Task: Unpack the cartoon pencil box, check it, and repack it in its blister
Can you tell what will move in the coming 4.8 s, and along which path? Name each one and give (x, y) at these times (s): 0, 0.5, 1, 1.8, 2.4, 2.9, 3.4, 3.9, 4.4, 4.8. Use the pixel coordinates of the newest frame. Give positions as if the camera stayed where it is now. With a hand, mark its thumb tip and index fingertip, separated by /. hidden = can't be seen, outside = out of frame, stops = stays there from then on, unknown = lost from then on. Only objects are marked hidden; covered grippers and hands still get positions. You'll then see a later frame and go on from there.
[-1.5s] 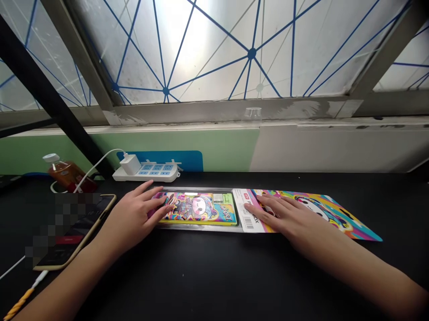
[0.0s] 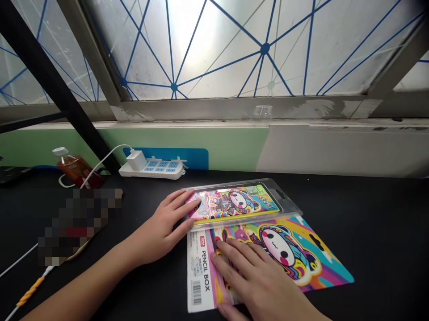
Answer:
cartoon pencil box with green body: (231, 203) (230, 202) (228, 202) (224, 200) (225, 205) (227, 202) (238, 288) (253, 307) (257, 307) (258, 298)
colorful printed backing card: (261, 259) (263, 260) (263, 261) (258, 271) stops
clear plastic blister tray: (240, 204) (239, 204) (237, 203) (230, 202) (231, 209) (238, 217) stops
left hand: (193, 219)/(202, 200) (191, 216)/(200, 201) (194, 219)/(199, 199) (192, 216)/(195, 193) (194, 219)/(193, 188) (180, 208)/(180, 191) (161, 305)/(172, 276) (175, 309)/(175, 238) (174, 313)/(180, 242) (173, 312)/(178, 245)
right hand: (221, 296)/(209, 257) (221, 294)/(207, 254) (212, 292)/(202, 251) (244, 208)/(244, 190) (249, 195)/(254, 197) (279, 211)/(282, 214) outside outside/(295, 309) (319, 302)/(285, 274) (333, 310)/(300, 269)

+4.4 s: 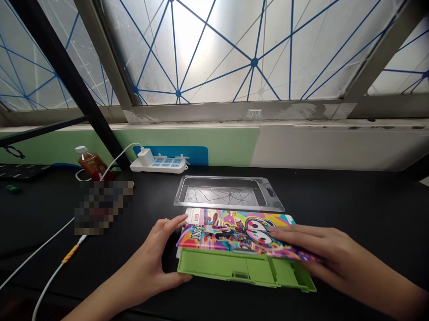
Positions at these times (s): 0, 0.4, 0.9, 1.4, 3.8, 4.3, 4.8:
cartoon pencil box with green body: (243, 259) (243, 253) (240, 248) (237, 248) (238, 228) (226, 189) (225, 191)
clear plastic blister tray: (228, 193) (228, 193) (228, 193) (228, 193) (228, 193) (228, 193) (227, 184)
left hand: (181, 270)/(185, 218) (180, 269)/(184, 220) (186, 277)/(190, 228) (192, 265)/(192, 215) (189, 245)/(184, 200) (192, 196)/(189, 176) (190, 192)/(188, 177)
right hand: (286, 252)/(264, 236) (295, 255)/(276, 233) (286, 252)/(274, 228) (273, 231)/(265, 222) (293, 243)/(285, 212) (261, 203)/(255, 187) (266, 212)/(259, 194)

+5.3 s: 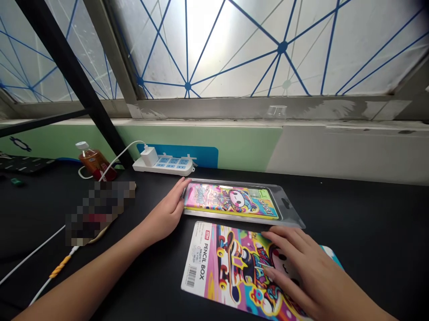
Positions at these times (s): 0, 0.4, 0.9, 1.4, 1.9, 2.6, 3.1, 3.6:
cartoon pencil box with green body: (231, 201) (226, 197) (219, 206) (220, 213) (220, 213) (223, 218) (239, 235) hidden
colorful printed backing card: (260, 272) (268, 286) (299, 267) (325, 252) (348, 238) (337, 240) (313, 250) (277, 242)
clear plastic blister tray: (239, 203) (236, 199) (229, 207) (232, 216) (232, 217) (235, 221) (234, 261) hidden
left hand: (184, 197)/(189, 180) (193, 195)/(191, 179) (192, 206)/(194, 195) (191, 210)/(193, 199) (190, 210)/(193, 199) (196, 205)/(194, 196) (216, 244)/(222, 203) (202, 231)/(197, 183)
right hand: (267, 261)/(263, 237) (278, 250)/(291, 256) unknown

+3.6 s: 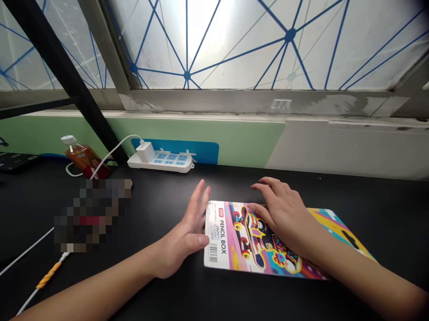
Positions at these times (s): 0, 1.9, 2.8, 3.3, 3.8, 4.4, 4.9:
cartoon pencil box with green body: hidden hidden (260, 224) (257, 222) (251, 228) (258, 215) (258, 211)
colorful printed backing card: (282, 239) (266, 237) (273, 250) (269, 251) (258, 255) (262, 190) (267, 201)
clear plastic blister tray: hidden hidden (263, 221) (260, 220) (255, 230) (261, 216) (261, 212)
left hand: (210, 233)/(199, 181) (199, 192)/(194, 185) (199, 215)/(190, 215) (200, 244)/(192, 213) (195, 239)/(197, 196) (200, 223)/(208, 194) (199, 214)/(199, 200)
right hand: (251, 201)/(252, 189) (305, 216)/(305, 228) (307, 241)/(305, 233) (304, 240)/(295, 222) unknown

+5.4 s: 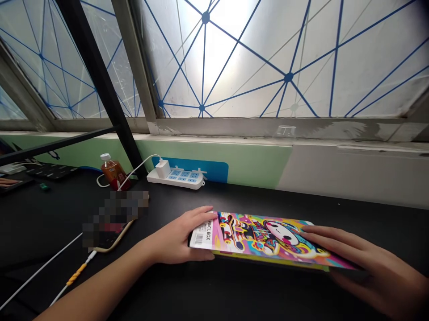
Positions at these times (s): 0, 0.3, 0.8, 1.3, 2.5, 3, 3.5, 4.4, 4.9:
cartoon pencil box with green body: (265, 259) (252, 248) (232, 230) (243, 233) (228, 223) (242, 215) (244, 214) (245, 224) (247, 226)
colorful printed backing card: (265, 237) (260, 238) (312, 244) (346, 254) (388, 225) (284, 297) (270, 271) (271, 279) (271, 279)
clear plastic blister tray: (253, 241) (243, 245) (227, 251) (246, 237) (235, 225) (250, 216) (252, 216) (250, 227) (252, 229)
left hand: (210, 264)/(217, 216) (213, 264)/(213, 199) (209, 253)/(213, 196) (206, 247)/(220, 214) (185, 235)/(198, 204) (197, 237)/(206, 201) (204, 221)/(203, 198) (206, 245)/(207, 201) (208, 251)/(207, 201)
right hand: (325, 265)/(303, 235) (294, 281)/(270, 241) (321, 272)/(299, 249) (294, 269)/(271, 240) (373, 235)/(327, 212) (228, 310)/(218, 278) (223, 306)/(218, 264) (271, 226)/(267, 219) (266, 237)/(274, 219)

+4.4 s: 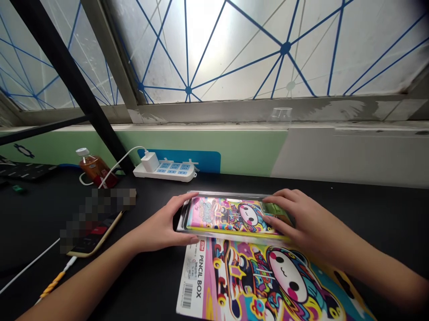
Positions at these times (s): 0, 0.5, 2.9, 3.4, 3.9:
cartoon pencil box with green body: (238, 216) (240, 217) outside outside outside
clear plastic blister tray: (244, 218) (246, 219) (250, 224) stops
left hand: (198, 241)/(198, 194) (199, 247)/(198, 193) outside/(193, 256) outside/(198, 272) outside/(202, 280)
right hand: (265, 216)/(261, 208) (260, 227)/(268, 207) unknown

